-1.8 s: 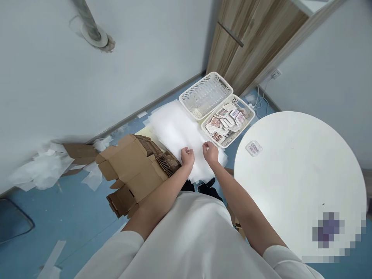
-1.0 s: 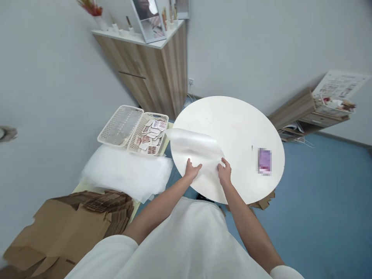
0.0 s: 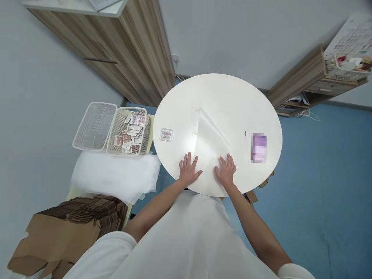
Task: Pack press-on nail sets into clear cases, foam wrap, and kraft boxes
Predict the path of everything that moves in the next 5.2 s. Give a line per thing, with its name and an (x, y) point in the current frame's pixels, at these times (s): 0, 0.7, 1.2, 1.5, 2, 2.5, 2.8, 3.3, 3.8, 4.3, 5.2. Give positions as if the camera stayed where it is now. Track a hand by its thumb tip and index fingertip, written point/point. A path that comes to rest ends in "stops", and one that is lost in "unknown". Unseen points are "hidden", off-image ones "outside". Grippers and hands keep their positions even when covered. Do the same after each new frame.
white foam wrap sheet: (209, 149) (209, 149) (209, 149) (209, 149) (209, 149) (209, 149) (209, 147) (211, 158) (212, 153) (212, 153) (208, 155)
clear case of press-on nails: (166, 135) (167, 136) (194, 149) (210, 165) (212, 166) (211, 160) (210, 160) (208, 175) (208, 172) hidden hidden
left hand: (201, 170)/(196, 157) (159, 136)/(163, 135) (185, 149)/(190, 149) (203, 164)/(206, 166) (206, 168)/(208, 168) (206, 173)/(206, 161) (204, 182)/(204, 170) (193, 186)/(194, 186) (197, 170)/(198, 164) (200, 179)/(207, 174) (203, 172)/(204, 169)
right hand: (216, 167)/(219, 158) (170, 143)/(171, 136) (200, 159)/(201, 149) (217, 176)/(216, 165) (218, 178)/(216, 166) (215, 176)/(218, 160) (215, 179)/(214, 175) (210, 194)/(211, 189) (219, 178)/(217, 178) (211, 182)/(211, 177) (211, 173)/(210, 170)

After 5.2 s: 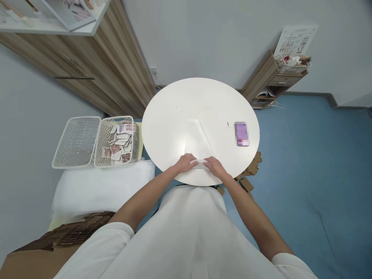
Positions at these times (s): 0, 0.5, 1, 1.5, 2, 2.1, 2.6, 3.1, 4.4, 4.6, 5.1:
left hand: (198, 164)/(198, 162) (190, 158)/(190, 155) (195, 172)/(199, 161) (195, 164)/(195, 161) (191, 160)/(191, 155) (192, 160)/(191, 154) (193, 162)/(193, 157) (194, 162)/(193, 152) (200, 164)/(200, 155) (195, 163)/(187, 153) (194, 159)/(193, 156)
right hand: (205, 163)/(203, 161) (208, 157)/(205, 155) (203, 171)/(202, 163) (203, 167)/(202, 163) (209, 164)/(207, 159) (209, 164)/(207, 159) (205, 159)/(206, 156) (202, 167)/(201, 160) (209, 154)/(209, 153) (206, 156)/(204, 153) (204, 158)/(200, 154)

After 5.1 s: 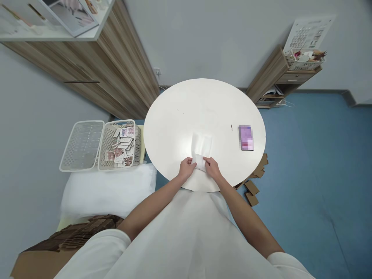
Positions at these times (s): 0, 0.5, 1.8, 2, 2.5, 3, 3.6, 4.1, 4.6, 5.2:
white foam wrap sheet: (200, 153) (200, 154) (201, 155) (200, 154) (201, 153) (202, 153) (181, 146) (153, 138) stops
left hand: (196, 164)/(194, 161) (200, 173)/(202, 168) (195, 158)/(194, 154) (195, 156)/(194, 153) (196, 155)/(195, 153) (199, 161)/(198, 155) (178, 155)/(176, 147) (150, 146)/(149, 139) (150, 147)/(144, 139) (156, 177)/(156, 172)
right hand: (206, 163)/(202, 158) (201, 161)/(202, 159) (204, 157)/(204, 154) (205, 155)/(208, 151) (207, 158)/(207, 152) (206, 162)/(205, 155) (185, 154)/(186, 146) (156, 145)/(159, 138) (154, 147)/(162, 135) (170, 168)/(170, 163)

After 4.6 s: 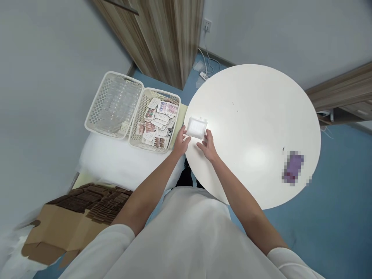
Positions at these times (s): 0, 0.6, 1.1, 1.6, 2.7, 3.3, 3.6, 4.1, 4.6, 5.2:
kraft cardboard mailer box: (63, 234) (63, 234) (63, 234) (86, 230) (67, 247) (95, 229) (152, 199) (252, 174) (246, 170) (246, 164)
left hand: (189, 138)/(184, 126) (191, 178)/(190, 169) (150, 216)/(150, 205) (97, 250)/(92, 241) (94, 267)/(105, 254) (124, 252)/(122, 243) (149, 227)/(117, 229) (219, 187)/(206, 174) (220, 177)/(220, 173) (223, 169)/(221, 161)
right hand: (198, 144)/(208, 130) (208, 174)/(207, 165) (159, 204)/(158, 195) (106, 243)/(107, 229) (85, 253)/(88, 224) (126, 216)/(122, 205) (190, 201)/(181, 188) (263, 184)/(259, 179) (264, 186)/(262, 181) (264, 183)/(262, 176)

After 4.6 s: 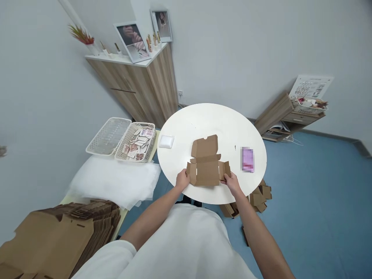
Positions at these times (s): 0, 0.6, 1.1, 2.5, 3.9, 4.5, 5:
kraft cardboard mailer box: (207, 164) (207, 161) (208, 160) (199, 168) (195, 169) (198, 168) (200, 168)
left hand: (188, 175)/(189, 173) (189, 167)/(188, 163) (196, 180)/(201, 172) (184, 180)/(178, 164) (185, 180)/(184, 164) (188, 185)/(189, 161) (193, 184)/(188, 163)
right hand: (223, 174)/(223, 171) (226, 174)/(226, 170) (224, 152)/(224, 152) (206, 186)/(208, 166) (201, 192)/(201, 167) (213, 177)/(217, 173) (212, 180)/(213, 177)

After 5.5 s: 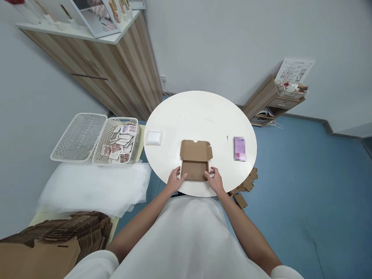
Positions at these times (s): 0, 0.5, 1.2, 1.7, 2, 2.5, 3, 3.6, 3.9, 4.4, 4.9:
white foam wrap sheet: (154, 138) (154, 138) (154, 138) (154, 138) (154, 138) (158, 142) (205, 147) (214, 154) stops
kraft cardboard mailer box: (195, 163) (209, 152) (215, 146) (215, 146) (215, 146) (215, 146) (215, 146) (215, 146) (215, 146) (215, 146) (207, 147)
left hand: (185, 174)/(180, 167) (199, 161)/(197, 157) (203, 158)/(199, 153) (153, 144)/(147, 140) (149, 141)/(149, 137) (154, 144)/(154, 142) (197, 150)/(198, 145) (207, 159)/(210, 154) (208, 160)/(212, 158) (203, 141)/(200, 141) (191, 137)/(197, 143)
right hand: (207, 173)/(210, 168) (221, 165)/(220, 162) (226, 165)/(229, 160) (176, 150)/(176, 147) (159, 141)/(161, 138) (165, 143)/(166, 140) (211, 151)/(210, 147) (219, 158)/(216, 154) (219, 160)/(216, 157) (232, 144)/(230, 143) (224, 140)/(215, 145)

